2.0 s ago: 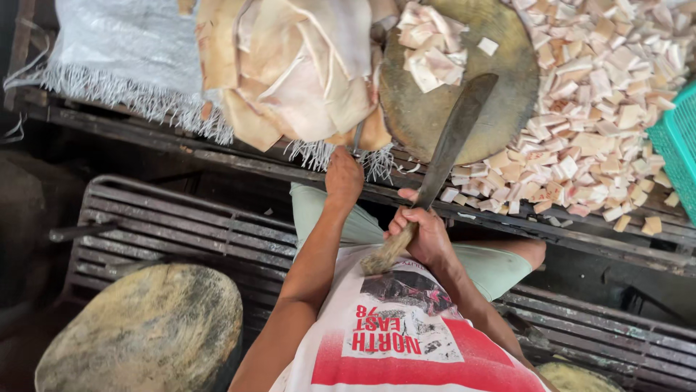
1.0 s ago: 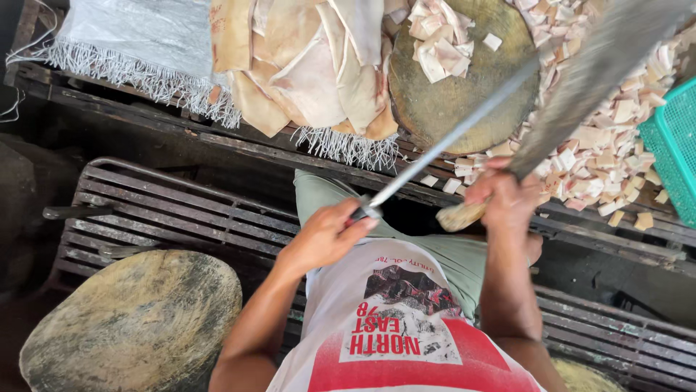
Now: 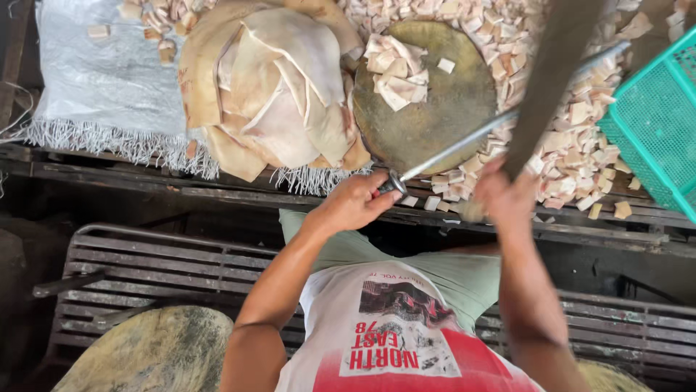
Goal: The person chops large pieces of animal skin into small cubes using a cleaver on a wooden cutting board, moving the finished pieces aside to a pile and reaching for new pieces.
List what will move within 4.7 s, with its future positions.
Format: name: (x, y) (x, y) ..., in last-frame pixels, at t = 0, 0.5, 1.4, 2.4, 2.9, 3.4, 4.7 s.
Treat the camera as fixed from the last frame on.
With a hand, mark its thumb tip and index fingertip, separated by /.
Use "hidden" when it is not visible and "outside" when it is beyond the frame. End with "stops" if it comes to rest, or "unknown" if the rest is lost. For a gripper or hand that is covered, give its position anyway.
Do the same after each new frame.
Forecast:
long cleaver with wooden handle: (538, 103) (326, 154) (562, 147) (647, 143) (595, 99) (376, 140) (467, 125)
honing steel with black and red handle: (495, 123) (447, 135) (469, 151) (531, 162) (486, 145) (448, 141) (438, 118)
left hand: (396, 194)/(385, 187) (390, 210)/(387, 211) (411, 203)/(402, 202) (436, 217)/(432, 204) (423, 202)/(418, 199) (394, 211)/(386, 216) (380, 191)/(377, 191)
right hand: (481, 179)/(480, 175) (422, 204)/(426, 191) (507, 203)/(501, 199) (565, 158)/(554, 163) (522, 160)/(513, 159) (458, 186)/(464, 173) (450, 199)/(446, 195)

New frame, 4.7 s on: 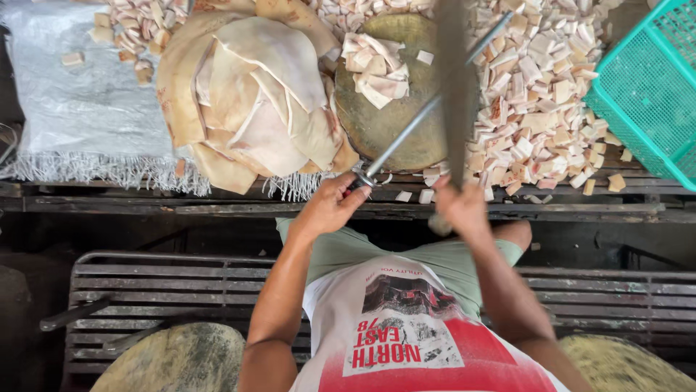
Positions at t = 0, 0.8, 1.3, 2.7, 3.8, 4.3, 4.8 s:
long cleaver with wooden handle: (455, 114) (337, 70) (332, 62) stops
honing steel with black and red handle: (424, 111) (320, 66) (340, 54) stops
heap of chopped skin cubes: (527, 136) (527, 136) (527, 136) outside (560, 80) outside (582, 37)
left hand: (369, 191)/(365, 191) (334, 117)/(326, 118) (439, 203)/(444, 171) (555, 52)/(580, 8) (522, 131)/(527, 93) (607, 26)/outside (495, 143)/(504, 127)
right hand: (442, 191)/(438, 188) (339, 95)/(338, 97) (459, 188)/(501, 168) (564, 40)/(637, 14) (549, 106)/(592, 98) (649, 5)/outside (441, 197)/(441, 171)

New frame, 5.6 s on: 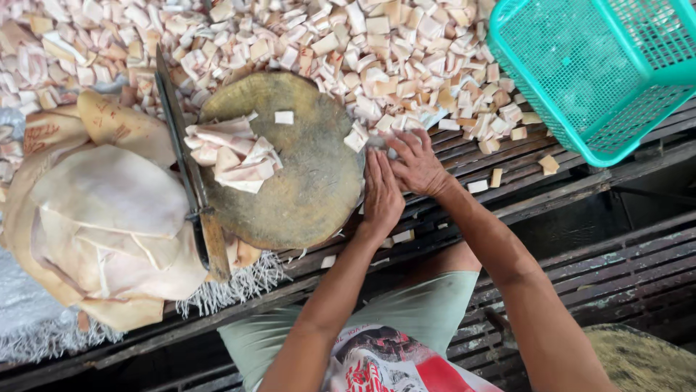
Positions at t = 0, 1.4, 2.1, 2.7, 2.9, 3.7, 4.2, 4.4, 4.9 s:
long cleaver with wooden handle: (193, 169) (165, 168) (367, 184) (357, 223) (351, 228) (411, 228) (392, 232) (341, 241) (345, 253)
short white skin strip: hidden hidden (240, 185) (320, 237) (319, 236) (316, 237) (315, 239) (313, 238) hidden
left hand: (393, 178)/(379, 148) (171, 242)/(164, 228) (258, 206)/(258, 193) (315, 256)/(309, 231) (310, 256)/(307, 235) (312, 252)/(310, 241) (314, 254)/(308, 246) (312, 253)/(309, 242) (266, 208)/(229, 203)
right hand: (390, 173)/(387, 155) (190, 246)/(197, 226) (376, 259)/(376, 257) (386, 283)/(385, 256) (385, 286)/(382, 262) (412, 303)/(414, 293) (406, 311)/(405, 298) (394, 305)/(382, 277) (394, 304)/(388, 276)

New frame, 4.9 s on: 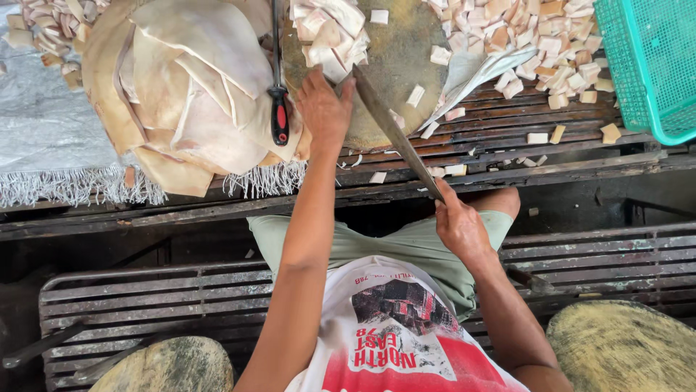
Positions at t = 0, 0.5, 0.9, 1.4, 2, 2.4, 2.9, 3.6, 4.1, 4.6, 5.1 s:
long cleaver with wooden handle: (407, 150) (470, 129) (487, 123) (422, 126) (391, 126) (388, 142) (456, 123) (461, 115) (452, 103) (445, 109) (444, 113)
long folded skin strip: hidden (338, 42) (395, 60) (352, 99) (328, 111) (318, 106) (383, 119) (383, 132) stops
left hand: (348, 84)/(318, 67) (339, 52)/(310, 43) (393, 71)/(381, 41) (354, 102)/(339, 82) (325, 111)/(311, 105) (326, 113)/(316, 103) (384, 134)/(381, 127) (370, 147)/(367, 130) (370, 151)/(375, 137) (381, 148)/(380, 138) (384, 148)/(378, 140)
right hand: (443, 203)/(446, 175) (474, 179)/(485, 152) (480, 181)/(497, 153) (449, 195)/(455, 161) (433, 194)/(433, 168) (436, 201)/(425, 169) (470, 177)/(479, 144) (472, 183)/(484, 149) (468, 181)/(476, 147) (462, 185)/(472, 152) (460, 189)/(468, 158)

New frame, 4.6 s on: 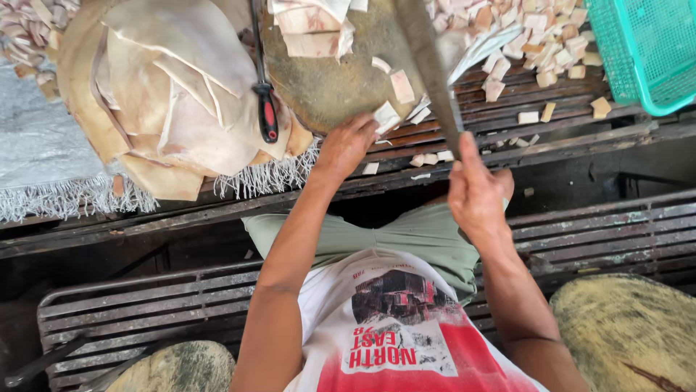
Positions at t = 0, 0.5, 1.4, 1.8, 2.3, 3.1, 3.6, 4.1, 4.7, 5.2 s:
long cleaver with wooden handle: (438, 93) (437, 97) (480, 91) (517, 94) (485, 103) (422, 97) (409, 100) (403, 106) (405, 112) (465, 91)
flat pinkish skin strip: hidden hidden hidden (480, 23) (426, 51) (367, 116) (364, 120) (361, 124) (369, 111) hidden
left hand: (375, 137)/(373, 126) (378, 136)/(371, 129) (410, 98)/(394, 54) (460, 41)/(476, 20) (407, 64)/(401, 37) (358, 127)/(351, 109) (359, 127)/(350, 113) (358, 127)/(350, 117) (321, 103)/(316, 85) (326, 69)/(318, 36)
right hand: (459, 170)/(467, 136) (457, 175)/(463, 142) (483, 157)/(498, 124) (505, 150)/(528, 120) (481, 168)/(500, 137) (451, 178)/(455, 147) (440, 184)/(443, 152) (437, 187)/(440, 156) (435, 190)/(437, 155) (471, 158)/(480, 127)

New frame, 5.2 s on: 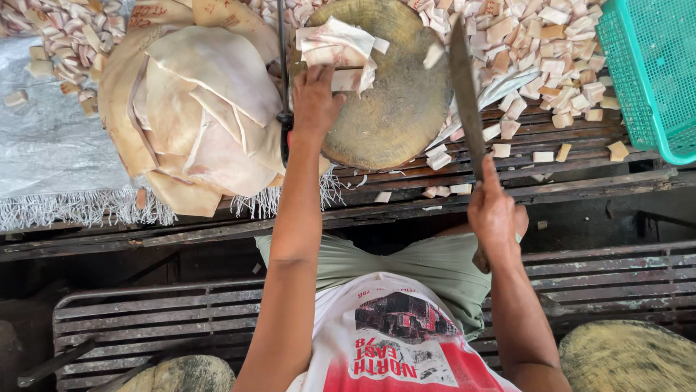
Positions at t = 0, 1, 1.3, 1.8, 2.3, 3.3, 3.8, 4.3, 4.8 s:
long cleaver with wooden handle: (471, 125) (502, 135) (440, 131) (434, 135) (440, 138) (470, 134) (440, 129) (427, 133) (424, 136)
pale rectangular skin strip: (340, 79) (391, 145) (387, 142) (387, 151) (385, 154) hidden hidden hidden hidden
small tapered skin scrap: hidden (363, 91) (363, 91) (363, 91) (363, 91) (372, 86) (398, 132) (395, 133) (388, 136)
left hand: (340, 100)/(334, 70) (386, 161)/(378, 138) (388, 158)/(381, 135) (382, 164)/(377, 144) (387, 165)/(376, 146) (377, 106)/(364, 79) (393, 147)/(387, 126) (383, 146)/(382, 139) (383, 147)/(379, 140)
right hand: (476, 189)/(484, 160) (480, 209)/(498, 184) (459, 216)/(465, 188) (458, 217)/(466, 187) (456, 217)/(465, 189) (479, 201)/(487, 171) (465, 205)/(474, 177) (459, 208)/(463, 176) (450, 211)/(453, 180)

